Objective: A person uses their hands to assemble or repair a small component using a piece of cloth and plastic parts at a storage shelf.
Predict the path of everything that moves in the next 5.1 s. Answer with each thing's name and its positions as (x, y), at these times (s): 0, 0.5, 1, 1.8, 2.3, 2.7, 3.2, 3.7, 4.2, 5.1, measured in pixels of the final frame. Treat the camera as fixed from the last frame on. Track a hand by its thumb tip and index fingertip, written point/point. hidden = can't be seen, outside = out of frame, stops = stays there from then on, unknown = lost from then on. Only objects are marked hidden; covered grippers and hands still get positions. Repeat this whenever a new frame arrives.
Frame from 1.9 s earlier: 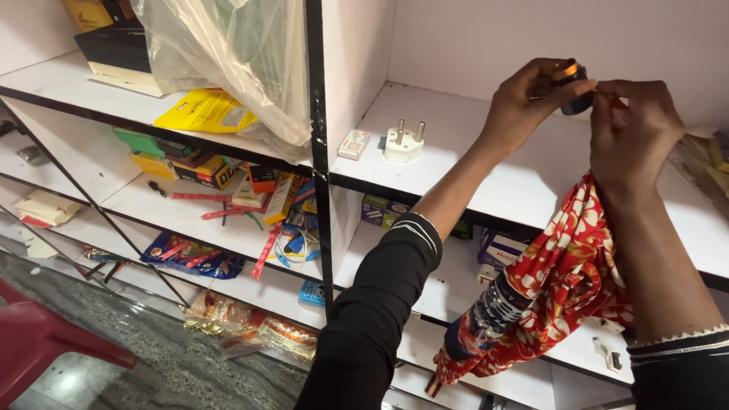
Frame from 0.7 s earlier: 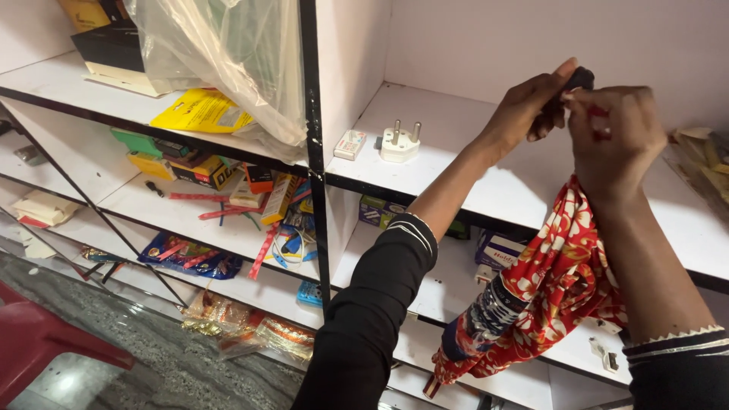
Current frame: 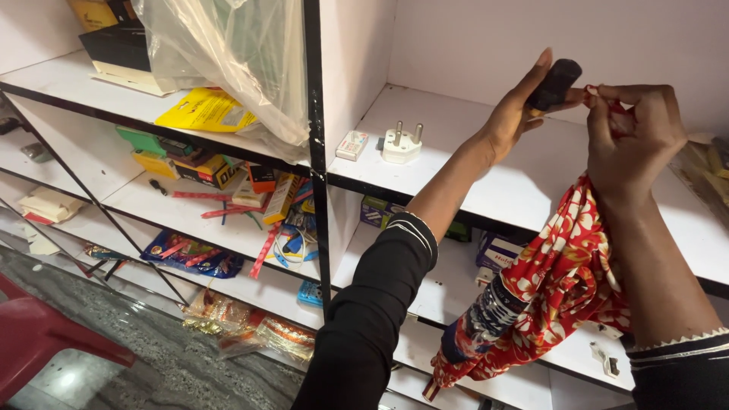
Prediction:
black plastic component with orange tip: (554, 85) (557, 89) (561, 94) (564, 92) (562, 93) (568, 98) (568, 97) (573, 94) (576, 92) (566, 88)
left hand: (545, 64)/(580, 80) (552, 66)/(579, 78) (570, 78)/(569, 99) (568, 83)/(578, 81) (574, 109)/(576, 71) (567, 108)/(580, 78) (563, 107)/(579, 79) (573, 105)/(581, 75) (572, 101)/(582, 70) (566, 99)/(569, 68)
right hand: (603, 94)/(607, 101) (612, 96)/(611, 101) (583, 100)/(594, 106) (608, 92)/(608, 96) (595, 101)/(597, 97) (602, 101)/(601, 100) (591, 100)/(593, 99) (618, 98)/(610, 99) (616, 100)/(611, 97) (598, 97)/(594, 102)

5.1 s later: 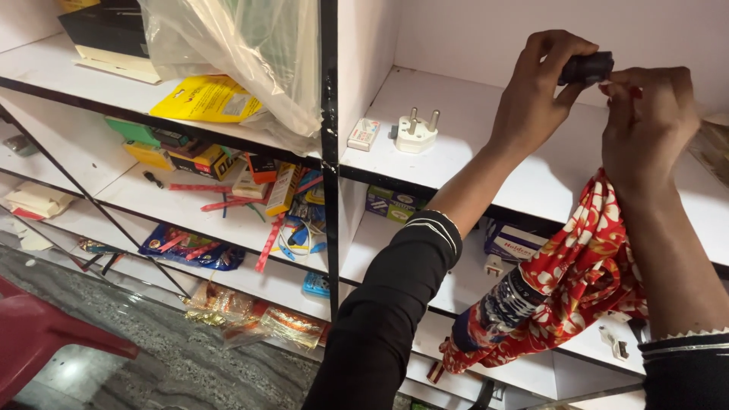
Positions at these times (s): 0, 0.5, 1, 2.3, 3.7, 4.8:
black plastic component with orange tip: (587, 68) (584, 70) (588, 70) (594, 82) (592, 66) (597, 68)
left hand: (585, 80)/(592, 47) (585, 82)/(591, 50) (580, 84)/(590, 50) (588, 88)/(601, 61) (601, 82)/(593, 49) (596, 78)/(605, 46)
right hand: (624, 78)/(620, 83) (622, 86)/(620, 90) (591, 94)/(594, 94) (642, 75)/(635, 75) (627, 78)/(628, 83) (616, 85)/(638, 77)

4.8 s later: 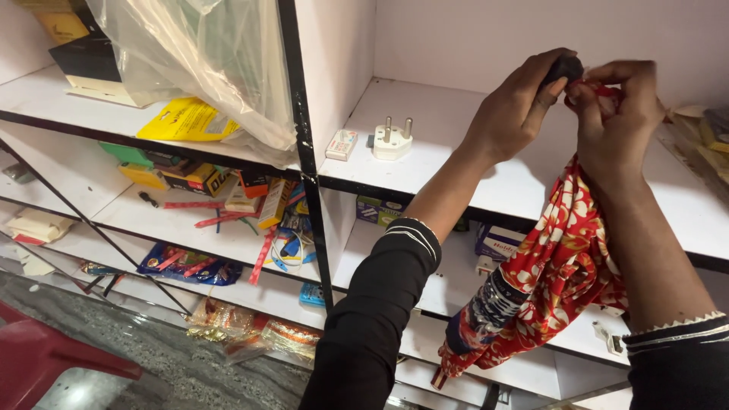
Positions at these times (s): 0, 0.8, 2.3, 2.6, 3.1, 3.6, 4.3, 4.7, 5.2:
black plastic component with orange tip: (563, 71) (558, 71) (562, 71) (556, 78) (558, 79) (553, 86) (533, 69) (534, 73) (523, 84)
left hand: (562, 81)/(569, 50) (558, 79)/(565, 58) (565, 84)/(566, 45) (575, 92)/(556, 44) (570, 97)/(565, 52) (546, 114)/(554, 69) (548, 68)/(545, 47) (552, 70)/(534, 47) (557, 67)/(527, 79)
right hand: (581, 87)/(599, 78) (573, 89)/(583, 95) (588, 83)/(587, 81) (585, 83)/(585, 81) (588, 92)/(583, 88) (580, 88)/(581, 85) (573, 91)/(572, 93) (574, 95)/(570, 94) (547, 108)/(550, 103)

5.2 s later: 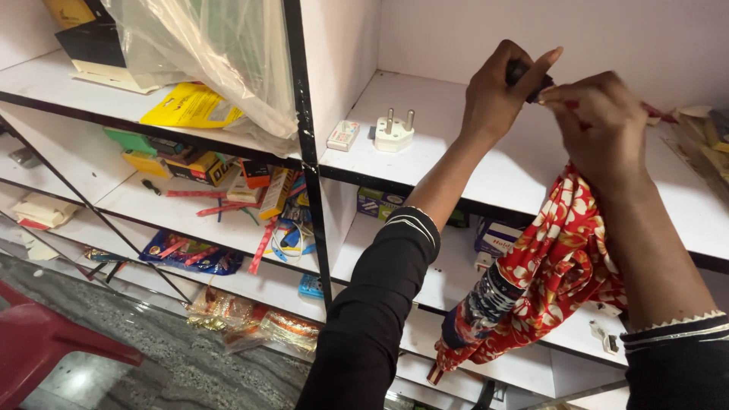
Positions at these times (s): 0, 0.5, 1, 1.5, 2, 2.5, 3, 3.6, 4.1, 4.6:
black plastic component with orange tip: (527, 77) (523, 77) (549, 71) (546, 84) (549, 84) (557, 81) (551, 78) (557, 80) stops
left hand: (562, 60)/(531, 73) (555, 60)/(518, 77) (569, 89)/(558, 47) (567, 102)/(568, 63) (564, 99)/(571, 53) (565, 96)/(576, 48) (568, 87)/(572, 54) (565, 93)/(574, 57) (563, 95)/(571, 60) (564, 96)/(566, 64)
right hand: (551, 102)/(554, 97) (557, 93)/(560, 95) (597, 75)/(595, 76) (577, 82)/(575, 84) (571, 83)/(569, 85) (566, 87)/(565, 88) (585, 78)/(584, 80) (588, 79)/(585, 80) (572, 84)/(575, 86) (572, 84)/(570, 80)

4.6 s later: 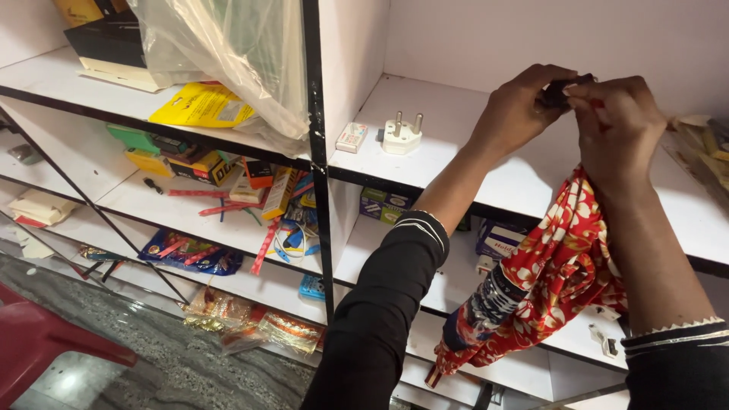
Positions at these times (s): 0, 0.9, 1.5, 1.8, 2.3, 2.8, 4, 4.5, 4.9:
left hand: (572, 104)/(575, 72) (573, 98)/(566, 70) (573, 99)/(583, 62) (575, 100)/(579, 63) (583, 98)/(574, 57) (573, 103)/(575, 64) (559, 105)/(569, 65) stops
right hand: (582, 92)/(581, 88) (604, 92)/(598, 90) (576, 96)/(578, 97) (591, 91)/(591, 93) (601, 92)/(600, 93) (606, 93)/(607, 97) (596, 89)/(597, 97) (607, 87)/(601, 92) (609, 87)/(601, 92)

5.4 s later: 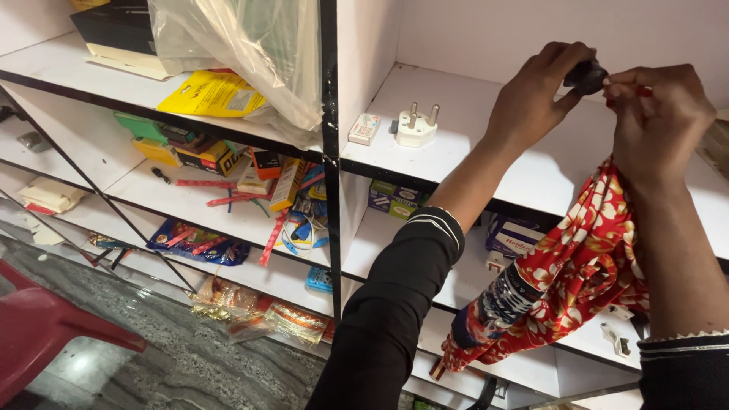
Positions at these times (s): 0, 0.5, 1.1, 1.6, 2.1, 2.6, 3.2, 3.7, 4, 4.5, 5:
black plastic component with orange tip: (585, 76) (587, 77) (587, 90) (588, 81) (587, 70) (599, 75) (619, 70) (614, 61) (610, 68) (610, 64) (600, 71)
left hand: (579, 91)/(591, 50) (581, 91)/(592, 49) (583, 106)/(591, 66) (596, 99)/(585, 60) (599, 86)/(587, 49) (604, 93)/(605, 53) (599, 89)/(613, 60) (613, 78)/(606, 44) (596, 57)/(602, 74) (588, 49)/(598, 83) (586, 50)/(602, 70)
right hand: (631, 81)/(624, 91) (624, 86)/(624, 90) (612, 92)/(615, 91) (654, 85)/(646, 81) (621, 81)/(624, 89) (629, 90)/(635, 82) (606, 85)/(614, 85) (654, 84)/(659, 82) (627, 88)/(636, 91) (596, 85)/(592, 90) (635, 66)/(638, 72)

